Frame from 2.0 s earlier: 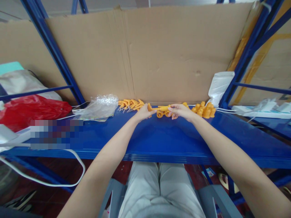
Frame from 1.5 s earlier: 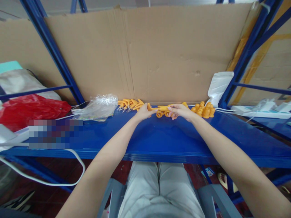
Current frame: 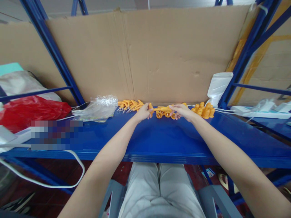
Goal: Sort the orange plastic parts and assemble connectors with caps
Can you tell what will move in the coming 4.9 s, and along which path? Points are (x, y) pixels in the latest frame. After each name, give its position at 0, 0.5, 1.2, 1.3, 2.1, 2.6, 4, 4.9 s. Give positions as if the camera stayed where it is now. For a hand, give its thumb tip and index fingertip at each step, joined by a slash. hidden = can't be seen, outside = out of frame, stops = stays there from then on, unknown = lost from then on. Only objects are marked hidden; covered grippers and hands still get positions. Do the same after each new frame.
orange cone-shaped cap: (165, 108) (165, 108) (164, 108) (164, 108) (160, 104) hidden (153, 114) (156, 113)
left hand: (152, 110)/(152, 109) (151, 110)/(152, 109) (152, 110)/(151, 110) (152, 110)/(151, 109) (148, 106)/(147, 105) unknown
right hand: (167, 105)/(168, 110) (168, 106)/(167, 110) (167, 108)/(167, 106) (167, 109)/(167, 107) (176, 99)/(176, 99) (179, 103)/(178, 102) (179, 106)/(176, 105) (176, 109)/(173, 108)

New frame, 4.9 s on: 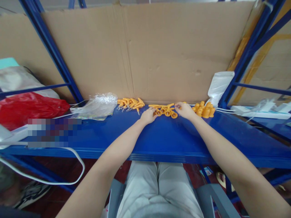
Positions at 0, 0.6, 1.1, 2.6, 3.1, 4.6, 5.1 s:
left hand: (157, 115)/(158, 111) (154, 113)/(153, 105) (155, 113)/(155, 106) (156, 117)/(157, 109) (155, 116)/(156, 107) (155, 116)/(155, 111) (160, 117)/(158, 110)
right hand: (176, 108)/(173, 107) (179, 101)/(177, 101) (178, 105)/(174, 103) (172, 113)/(169, 112) (168, 113)/(166, 109) (159, 119)/(155, 111) (165, 113)/(168, 107)

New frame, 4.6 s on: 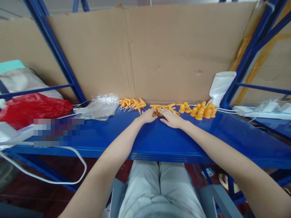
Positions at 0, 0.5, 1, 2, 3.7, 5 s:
clear plastic bag with colorful header: hidden hidden hidden hidden (101, 107) (132, 120)
left hand: (156, 116)/(156, 111) (161, 117)/(159, 110) (163, 115)/(161, 110) (157, 114)/(155, 106) (107, 103)/(105, 101) (161, 114)/(151, 115)
right hand: (160, 119)/(156, 111) (166, 113)/(169, 107) (167, 113)/(167, 106) (184, 111)/(182, 107) (181, 106)/(179, 101) (171, 109)/(165, 108)

